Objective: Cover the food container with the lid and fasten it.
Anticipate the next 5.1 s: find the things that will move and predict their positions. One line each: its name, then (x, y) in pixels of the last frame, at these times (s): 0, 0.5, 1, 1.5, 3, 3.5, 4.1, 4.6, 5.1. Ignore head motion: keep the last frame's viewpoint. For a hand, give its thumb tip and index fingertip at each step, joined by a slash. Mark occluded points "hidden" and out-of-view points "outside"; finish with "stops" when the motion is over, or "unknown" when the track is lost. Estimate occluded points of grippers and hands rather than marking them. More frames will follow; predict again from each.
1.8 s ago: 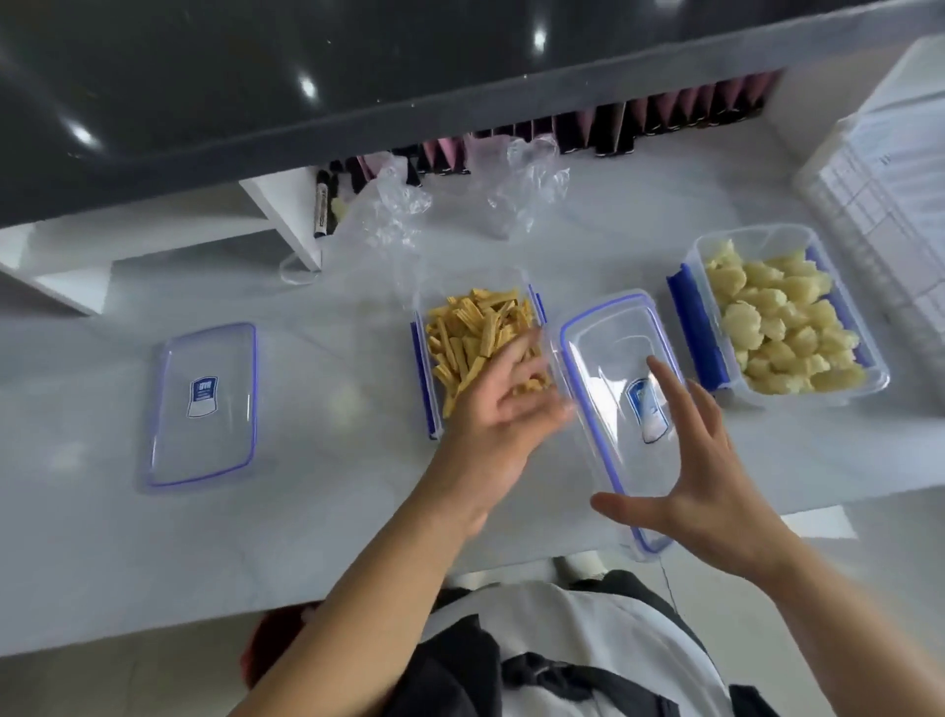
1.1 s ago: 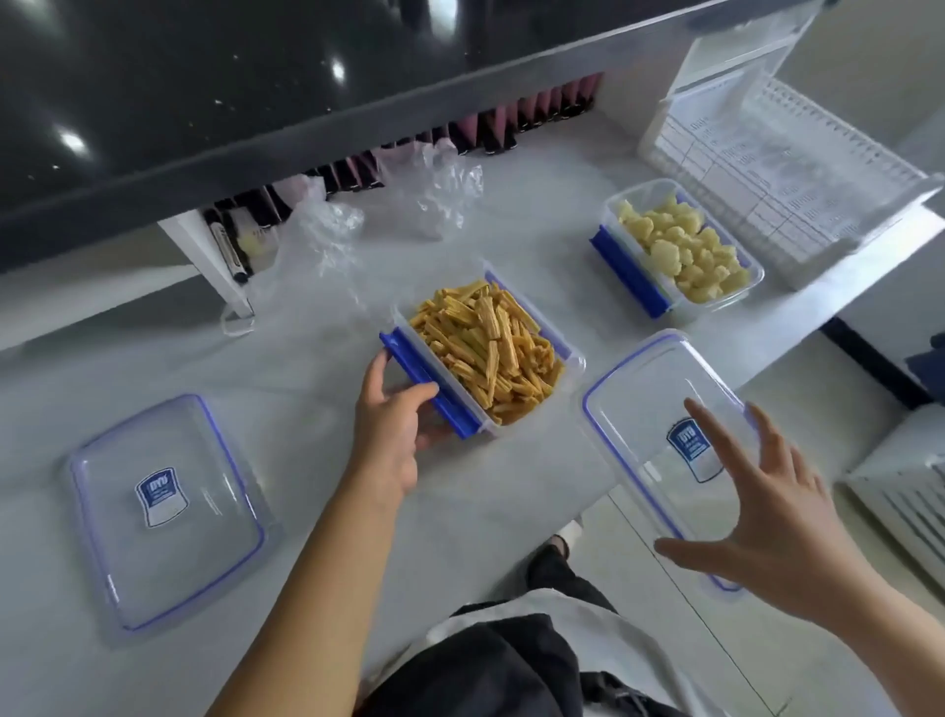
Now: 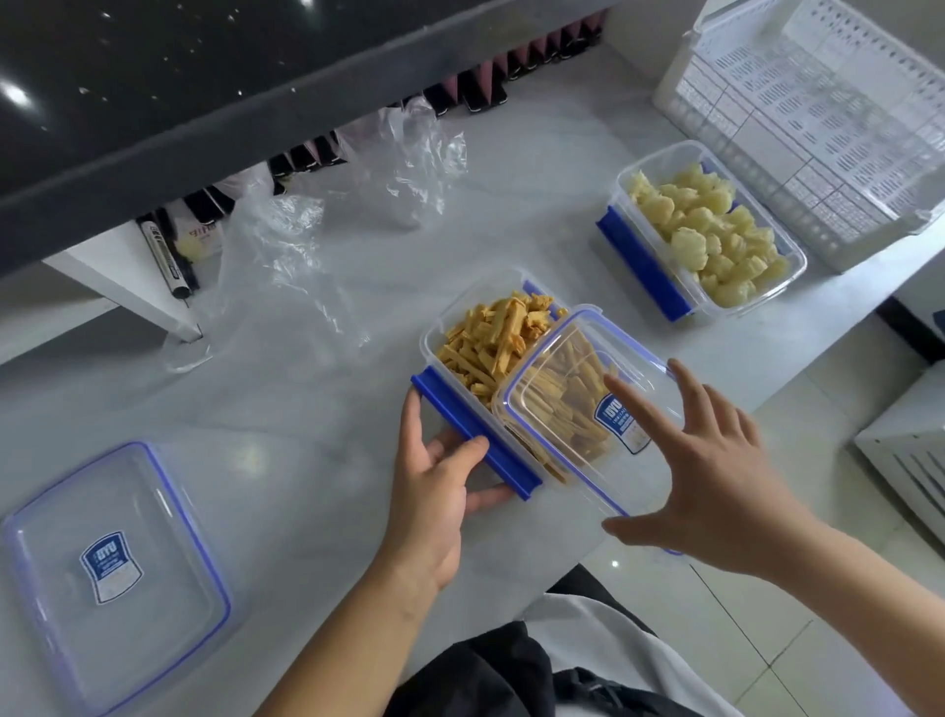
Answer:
clear container of tan food sticks: (514, 381) (521, 374) (524, 375) (525, 373) (379, 501) (393, 453) (403, 446) (415, 413) (408, 416)
clear lid with blue rim: (613, 421) (643, 420) (577, 379) (540, 367) (374, 492) (389, 447) (397, 439) (410, 407) (401, 408)
left hand: (485, 439)/(428, 373) (493, 432)/(433, 366) (497, 435)/(436, 366) (493, 434)/(437, 363) (325, 537)/(272, 464) (347, 485)/(283, 424) (344, 486)/(276, 428) (367, 454)/(301, 401) (249, 554)/(92, 566)
right hand: (595, 529)/(616, 365) (622, 536)/(649, 366) (556, 479)/(580, 328) (519, 464)/(538, 324) (367, 524)/(347, 431) (381, 481)/(352, 393) (452, 453)/(452, 404) (468, 414)/(465, 355) (387, 486)/(361, 398)

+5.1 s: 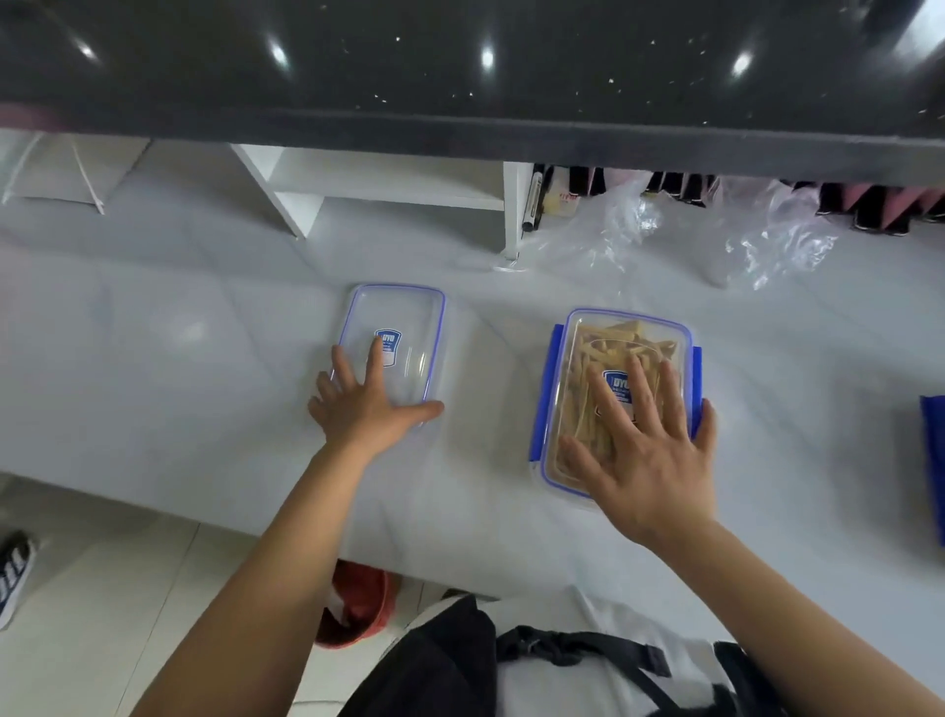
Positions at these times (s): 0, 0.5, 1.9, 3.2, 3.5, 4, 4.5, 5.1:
clear container of pale yellow chunks: (935, 466) (935, 466) (935, 466) outside outside outside outside outside
clear lid with blue rim: (388, 352) (446, 366) outside outside outside outside outside outside
left hand: (443, 406)/(376, 339) (483, 479)/(430, 331) outside outside outside outside outside outside/(944, 510)
right hand: (574, 434)/(598, 367) (592, 441)/(598, 399) outside outside outside outside outside outside

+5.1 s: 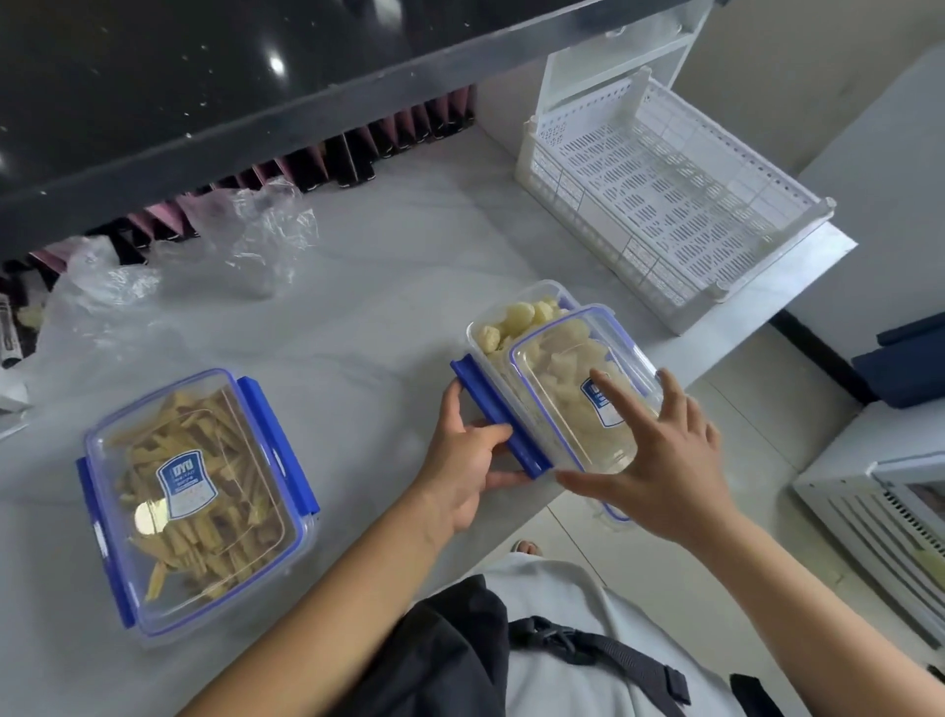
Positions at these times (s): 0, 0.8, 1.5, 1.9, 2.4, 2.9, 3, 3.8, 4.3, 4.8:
clear container of pale yellow chunks: (543, 377) (551, 360) (541, 360) (525, 361) (513, 372) (500, 381) (502, 380) (503, 378) (510, 374) (494, 367)
clear lid with blue rim: (598, 402) (713, 484) (616, 389) (535, 352) (520, 362) (501, 374) (501, 373) (501, 367) (505, 363) (490, 361)
left hand: (514, 425)/(480, 366) (507, 418)/(473, 361) (507, 410)/(467, 357) (488, 414)/(455, 362) (472, 419)/(441, 366) (456, 424)/(416, 378) (467, 411)/(420, 370) (518, 422)/(427, 362) (504, 430)/(424, 364) (479, 421)/(407, 353)
right hand: (558, 474)/(595, 366) (692, 581)/(706, 456) (597, 478)/(614, 363) (504, 422)/(532, 323) (499, 419)/(515, 336) (470, 380)/(454, 327) (472, 380)/(456, 328) (474, 370)/(455, 320) (575, 366)/(563, 351) (558, 367)/(545, 350)

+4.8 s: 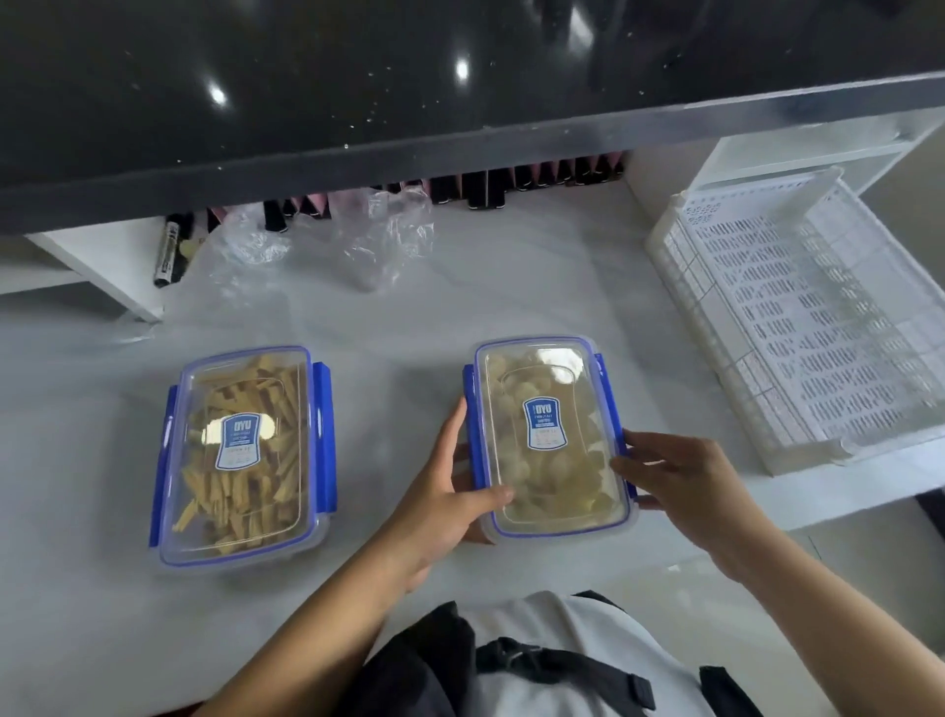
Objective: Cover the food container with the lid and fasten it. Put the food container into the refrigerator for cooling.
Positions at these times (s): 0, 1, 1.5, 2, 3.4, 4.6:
clear container of pale yellow chunks: (548, 439) (641, 516) outside outside outside hidden
clear lid with blue rim: (546, 430) (642, 507) outside outside outside hidden
left hand: (513, 488)/(468, 393) (553, 557)/(576, 476) outside outside unknown
right hand: (616, 463)/(608, 438) (664, 637)/(705, 551) outside outside outside unknown

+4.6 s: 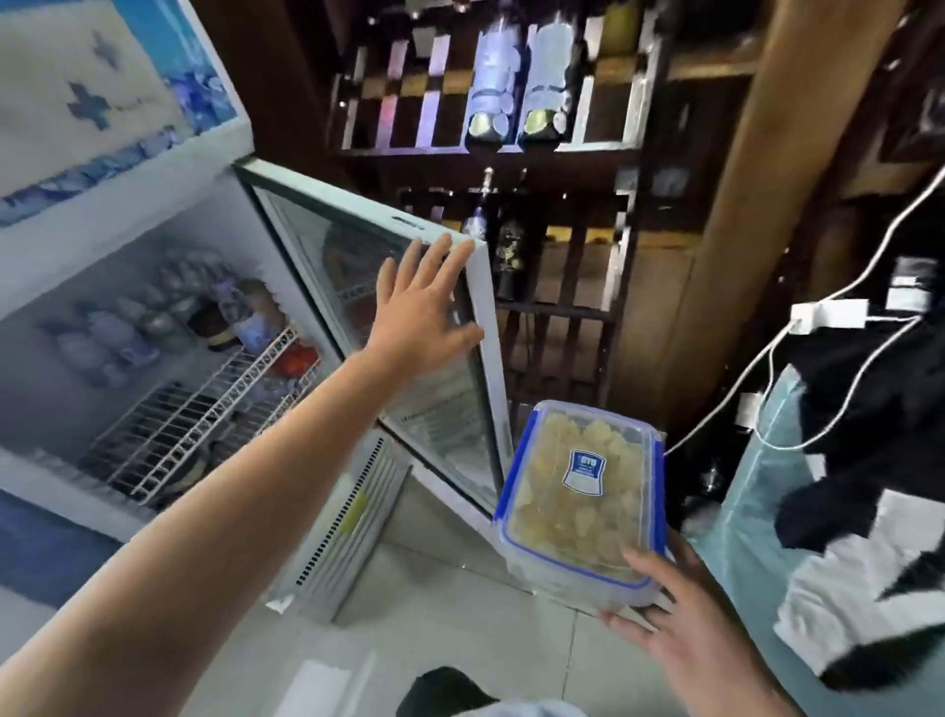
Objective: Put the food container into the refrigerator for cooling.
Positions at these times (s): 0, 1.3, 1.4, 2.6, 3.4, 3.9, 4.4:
clear container of pale yellow chunks: (582, 503) (527, 496) (480, 476) (243, 360) (204, 363) (193, 360) (203, 360)
clear lid with blue rim: (585, 483) (527, 477) (478, 458) (235, 353) (196, 357) (185, 353) (194, 355)
glass refrigerator door: (406, 347) (434, 315) stops
left hand: (477, 327)/(465, 241) (452, 465)/(461, 425) (410, 488)/(425, 449) (224, 379)/(202, 375) (207, 377)/(190, 372) (199, 384)/(197, 372) (241, 404)/(203, 375)
right hand: (622, 555)/(633, 504) (533, 561)/(576, 512) (503, 534)/(530, 487) (274, 343)/(273, 329) (252, 374)/(221, 353) (236, 371)/(212, 350) (261, 385)/(226, 351)

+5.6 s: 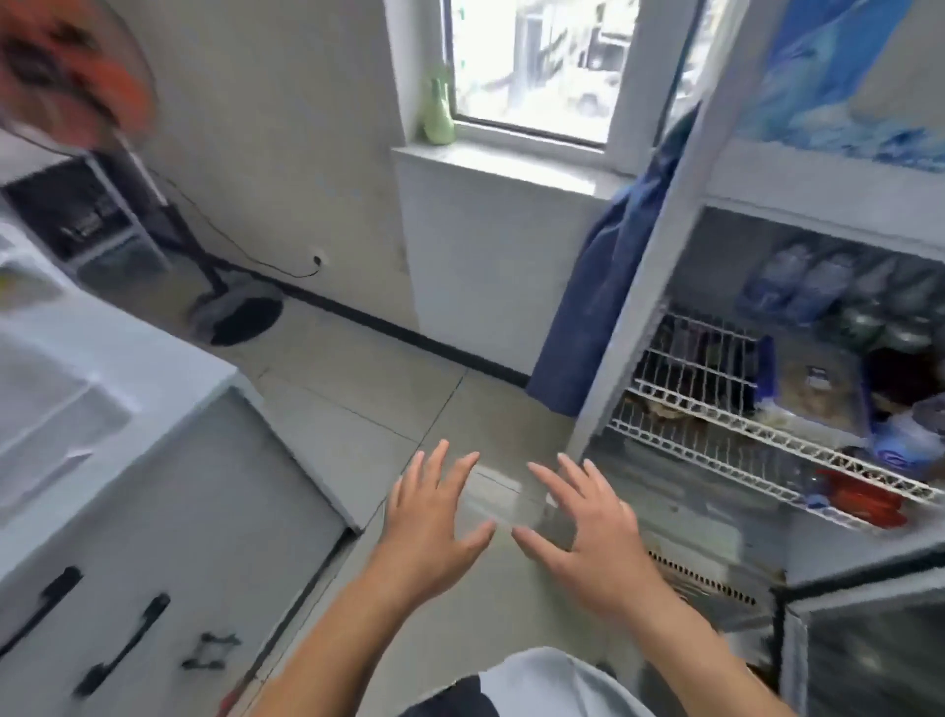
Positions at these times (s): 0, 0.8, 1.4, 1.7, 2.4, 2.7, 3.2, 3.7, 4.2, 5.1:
left hand: (493, 511)/(471, 441) outside outside unknown
right hand: (513, 520)/(527, 454) outside outside outside outside outside outside outside outside outside

